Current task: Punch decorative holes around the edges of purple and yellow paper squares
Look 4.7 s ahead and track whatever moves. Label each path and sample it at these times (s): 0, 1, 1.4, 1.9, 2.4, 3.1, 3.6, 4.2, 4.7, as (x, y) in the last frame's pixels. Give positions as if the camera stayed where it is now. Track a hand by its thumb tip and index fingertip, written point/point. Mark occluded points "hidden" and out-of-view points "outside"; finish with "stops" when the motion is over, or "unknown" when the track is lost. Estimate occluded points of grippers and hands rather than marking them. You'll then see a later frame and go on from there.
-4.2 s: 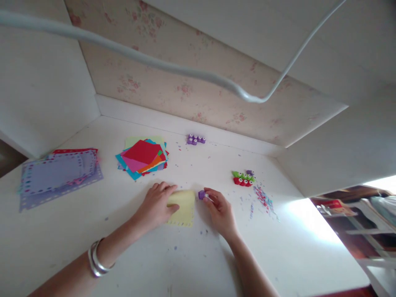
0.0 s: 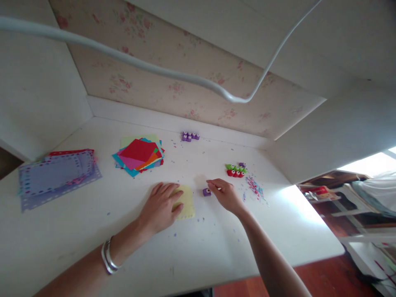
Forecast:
small purple craft punch: (207, 192) (239, 163) stops
small purple craft punch: (189, 139) (189, 139) (189, 139) (191, 144) (195, 174) (197, 184) (196, 184) stops
left hand: (181, 203)/(184, 194) (181, 202)/(185, 194) (181, 203)/(185, 194) (179, 204)/(184, 188) (177, 203)/(183, 190) (180, 193)/(179, 180) stops
right hand: (209, 186)/(205, 185) (243, 162)/(238, 163) (232, 151)/(226, 150) (191, 143)/(188, 140) (199, 175)/(192, 172) (200, 187)/(199, 181) (199, 188)/(198, 181) (198, 188)/(197, 181) (196, 190)/(194, 183)

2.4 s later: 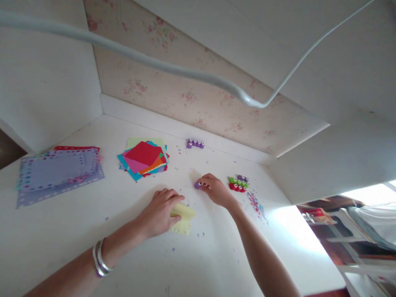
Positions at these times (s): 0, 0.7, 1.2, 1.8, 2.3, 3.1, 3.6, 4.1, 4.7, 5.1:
yellow paper square with punched edges: (182, 218) (181, 209) (181, 210) (181, 210) (181, 211) (186, 215) stops
small purple craft punch: (198, 185) (201, 195) (200, 195) (200, 195) (198, 197) (192, 203) (191, 203) (193, 204) (209, 198) (232, 175)
left hand: (178, 215)/(185, 201) (183, 204)/(183, 189) (186, 204)/(183, 188) (185, 205)/(183, 189) (184, 207)/(183, 189) (185, 215)/(186, 202) (185, 216)/(187, 203) (184, 215)/(187, 204) stops
right hand: (202, 186)/(196, 182) (203, 200)/(202, 192) (203, 200)/(201, 193) (202, 200)/(200, 192) (199, 202)/(198, 194) (195, 199)/(191, 202) (193, 199)/(189, 205) (193, 199)/(189, 202) (210, 197)/(208, 199) (235, 176)/(232, 175)

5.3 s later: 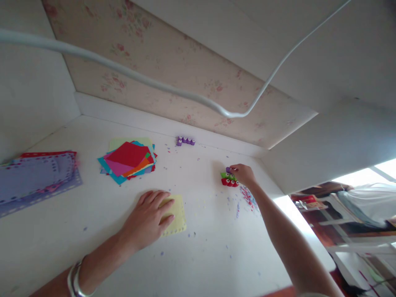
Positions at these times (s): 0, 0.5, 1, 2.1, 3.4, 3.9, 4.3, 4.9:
yellow paper square with punched edges: (175, 214) (175, 214) (175, 214) (170, 224) (168, 226) stops
small purple craft punch: (179, 143) (179, 143) (179, 144) (189, 196) (184, 201) stops
left hand: (171, 214)/(175, 203) (171, 215)/(175, 202) (169, 214)/(171, 197) (168, 205)/(172, 198) (165, 204)/(173, 203) stops
right hand: (232, 169)/(229, 169) (213, 159)/(209, 157) (181, 146)/(177, 142) (190, 199)/(191, 193) (185, 206)/(184, 199) stops

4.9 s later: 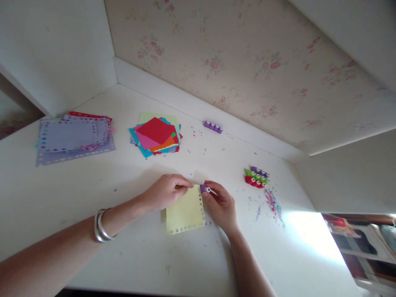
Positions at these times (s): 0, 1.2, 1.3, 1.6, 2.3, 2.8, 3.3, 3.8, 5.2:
yellow paper square with punched edges: (185, 209) (185, 209) (187, 210) (193, 207) (193, 206) (194, 208) (196, 218) (195, 206) (192, 204)
small purple craft punch: (204, 189) (198, 192) (199, 192) (198, 192) (199, 191) (199, 191) (216, 186) (232, 181) hidden
left hand: (187, 188)/(195, 189) (189, 189)/(196, 190) (190, 190)/(196, 190) (194, 211)/(196, 192) (192, 209)/(199, 190) (194, 207)/(200, 188) (205, 202)/(215, 189) (192, 199)/(195, 192) (189, 195)/(192, 183)
right hand: (206, 194)/(206, 186) (203, 195)/(199, 188) (207, 194)/(201, 188) (205, 196)/(199, 190) (204, 198)/(199, 190) (203, 198)/(195, 196) (206, 196)/(202, 199) (232, 183)/(230, 178) (231, 139)/(229, 130)

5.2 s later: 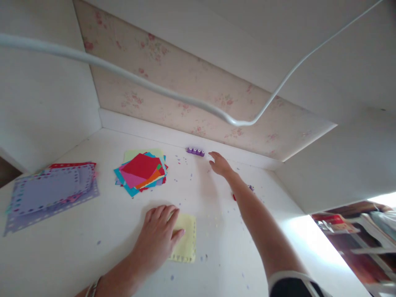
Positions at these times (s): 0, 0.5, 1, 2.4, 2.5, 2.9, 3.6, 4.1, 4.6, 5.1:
yellow paper square with punched edges: (184, 238) (178, 238) (176, 234) (170, 227) (170, 227) (171, 228) (172, 230) (172, 230) stops
small purple craft punch: (202, 153) (205, 163) (191, 211) (194, 213) (193, 213) (196, 216) (195, 213) (192, 215) (189, 216) (184, 221)
left hand: (180, 229)/(181, 214) (175, 225)/(177, 219) (177, 216)/(179, 210) (172, 207)/(171, 204) (173, 208)/(171, 204) (173, 208)/(173, 205) (173, 210)/(174, 207) stops
right hand: (212, 161)/(209, 154) (208, 164)/(205, 161) (201, 207)/(194, 196) (199, 218)/(198, 210) (198, 218)/(198, 210) (197, 218)/(199, 216) (199, 218)/(199, 211) (196, 219)/(196, 213) (195, 220)/(193, 214) (192, 224)/(189, 219)

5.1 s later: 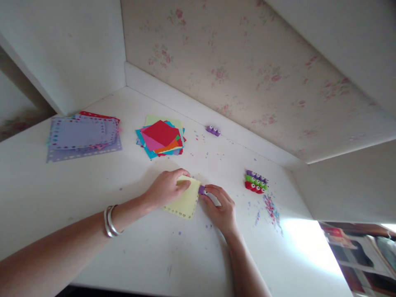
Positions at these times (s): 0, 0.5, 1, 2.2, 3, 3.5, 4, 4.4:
yellow paper square with punched edges: (184, 197) (189, 207) (193, 208) (193, 207) (194, 196) (197, 191) stops
small purple craft punch: (202, 191) (201, 192) (201, 193) (208, 199) (236, 199) (282, 173) (275, 172) hidden
left hand: (189, 181)/(191, 178) (194, 195)/(195, 184) (196, 211)/(199, 192) (195, 211)/(198, 194) (190, 203)/(202, 202) (194, 200)/(198, 199) (191, 194)/(196, 195) (188, 192)/(190, 186)
right hand: (205, 196)/(203, 191) (207, 195)/(202, 188) (207, 189)/(203, 189) (207, 188)/(201, 189) (225, 195)/(220, 196) (273, 171)/(272, 171) unknown

